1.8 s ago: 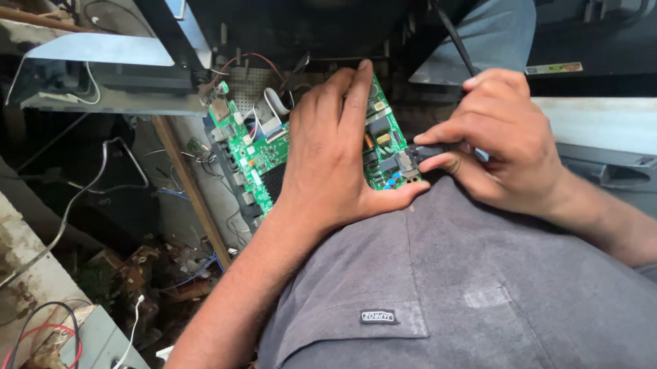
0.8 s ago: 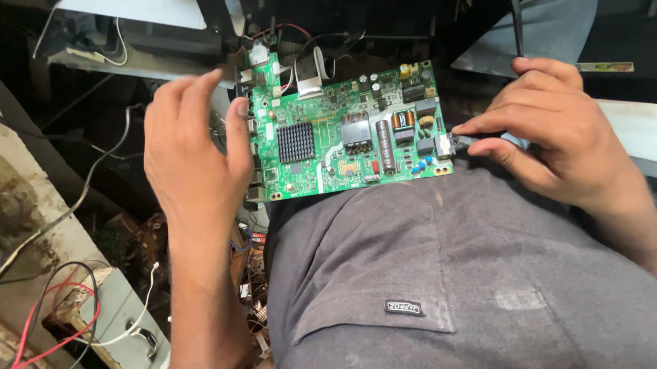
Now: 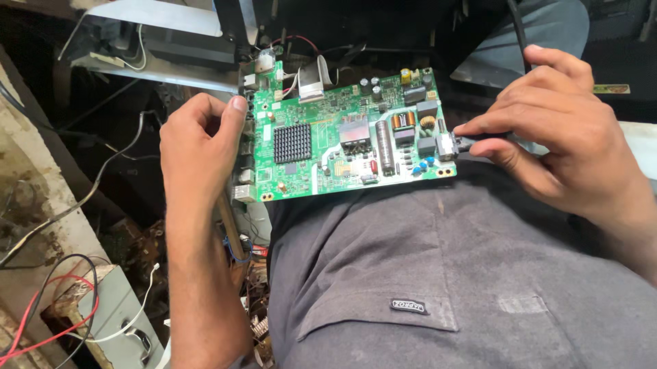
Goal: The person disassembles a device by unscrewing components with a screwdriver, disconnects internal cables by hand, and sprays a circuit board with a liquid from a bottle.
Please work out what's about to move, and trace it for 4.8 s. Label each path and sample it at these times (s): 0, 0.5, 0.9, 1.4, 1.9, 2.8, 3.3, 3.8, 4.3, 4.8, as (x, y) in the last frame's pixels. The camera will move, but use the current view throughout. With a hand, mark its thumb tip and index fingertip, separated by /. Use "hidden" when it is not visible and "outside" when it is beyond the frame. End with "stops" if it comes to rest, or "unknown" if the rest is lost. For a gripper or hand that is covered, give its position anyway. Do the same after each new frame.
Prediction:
green circuit board: (339, 136) (355, 131) (363, 111) (353, 119) (357, 106) (358, 115) (359, 108) (356, 104) (355, 108) (317, 108)
black power cord: (521, 39) (538, 32) (559, 23) (561, 30) (563, 31) (562, 33) (559, 29) (544, 18) (544, 22) (548, 30)
left hand: (239, 101)/(230, 125) (251, 105)/(243, 120) (262, 96)/(252, 100) (256, 80)/(220, 72) (369, 121)/(356, 107) (375, 142)/(363, 114) (376, 139)/(366, 111) (384, 133)/(370, 105) (369, 104)/(369, 77) (461, 165)/outside
right hand: (474, 157)/(474, 137) (485, 142)/(486, 122) (490, 113)/(494, 99) (485, 108)/(492, 96) (489, 120)/(495, 103) (520, 131)/(510, 113) (500, 120)/(507, 110) (493, 116)/(501, 106) (488, 114)/(491, 103) (482, 132)/(485, 101)

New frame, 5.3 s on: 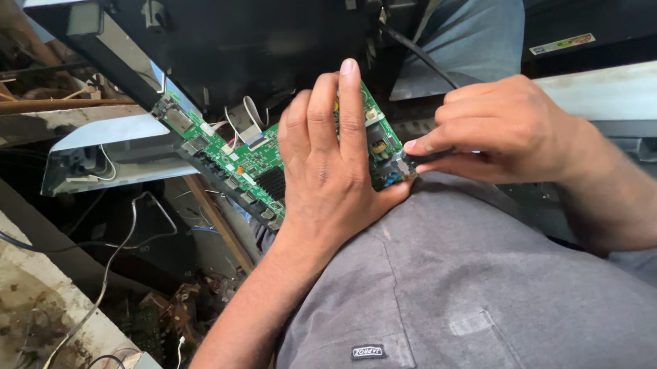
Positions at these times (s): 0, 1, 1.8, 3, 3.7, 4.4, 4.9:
black plastic TV back cover: (267, 51) (267, 51) (267, 51) (267, 51) (267, 51) (267, 51) (257, 40)
black power cord: (433, 67) (434, 40) (444, 75) stops
left hand: (403, 174)/(347, 65) (408, 167)/(333, 61) unknown
right hand: (423, 172)/(414, 148) (423, 160)/(420, 131) (494, 121)/(505, 99) (543, 65)/(580, 39) outside outside (380, 54)/(373, 32)

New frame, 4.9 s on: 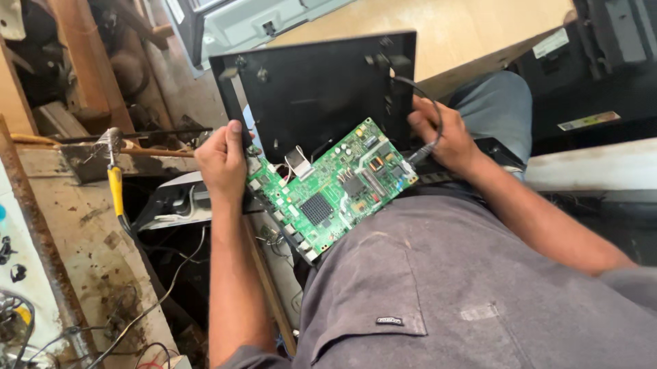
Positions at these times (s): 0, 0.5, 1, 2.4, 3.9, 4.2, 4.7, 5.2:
green circuit board: (331, 190) (371, 137) (375, 118) (369, 97) (374, 52) (375, 53) (368, 55) (370, 59)
black plastic TV back cover: (320, 103) (350, 50) (347, 28) (322, 3) stops
black power cord: (438, 118) (494, 31) (475, 4) outside outside outside hidden hidden
left hand: (235, 121)/(246, 136) (266, 53)/(284, 81) (288, 63)/(284, 84) outside outside outside outside (235, 4)/outside
right hand: (411, 115)/(406, 101) (454, 20)/(458, 36) (439, 11)/(436, 13) (418, 144)/(419, 21) (431, 65)/outside (427, 66)/outside (420, 62)/outside (447, 60)/outside

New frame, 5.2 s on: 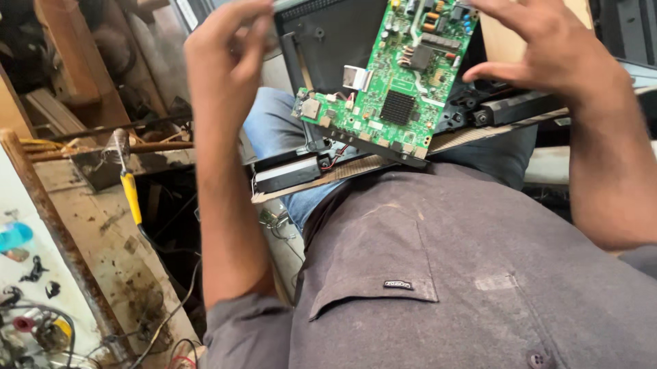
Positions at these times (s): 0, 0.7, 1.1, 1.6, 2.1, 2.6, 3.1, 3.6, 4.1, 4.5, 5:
green circuit board: (400, 82) (401, 85) (398, 76) (407, 71) (395, 79) (398, 78) (384, 88) (379, 91) (367, 87) stops
black power cord: hidden hidden hidden hidden hidden hidden (470, 54) (587, 30) (503, 124) (471, 100) (467, 99)
left hand: (262, 22)/(266, 9) (348, 146)/(363, 114) (351, 145)/(350, 111) (359, 134)/(360, 99) (352, 145)/(364, 117) (401, 146)/(437, 124) (394, 155)/(414, 138) (383, 160)/(410, 137) (440, 181)/(448, 153) (470, 159)/(465, 137) (470, 140)/(452, 112)
right hand: (472, 79)/(476, 3) (506, 175)/(505, 165) (445, 163)/(447, 149) (425, 123)/(423, 122) (473, 126)/(460, 95) (457, 125)/(462, 94) (482, 88)/(506, 60) (590, 36)/outside (523, 116)/(524, 102) (480, 125)/(479, 92) (482, 120)/(486, 88)

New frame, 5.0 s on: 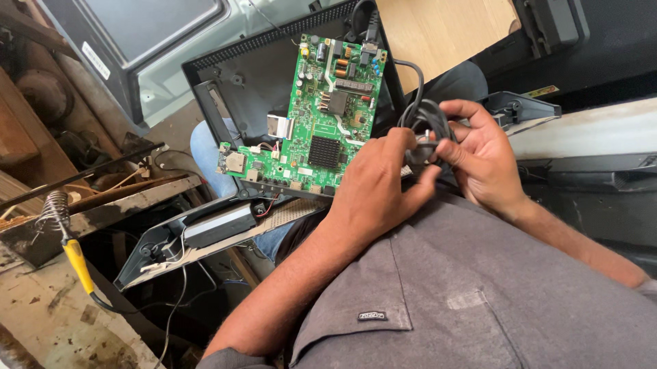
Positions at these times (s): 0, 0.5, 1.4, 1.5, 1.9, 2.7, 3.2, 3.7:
black power cord: (424, 128) (441, 122) (433, 115) (429, 116) (428, 121) (427, 91) (414, 143) (403, 138)
left hand: (434, 170)/(411, 144) (417, 188)/(403, 148) (437, 183)/(430, 125) (410, 170)/(428, 122) (414, 156)/(427, 128) (383, 103)/(399, 93) (386, 138)/(393, 142) (416, 140)/(412, 156)
right hand: (443, 143)/(442, 108) (477, 115)/(451, 92) (445, 133)/(437, 127) (444, 137)/(437, 132) (437, 138)/(456, 109) (408, 140)/(452, 51) (406, 160)/(421, 129) (434, 146)/(433, 146)

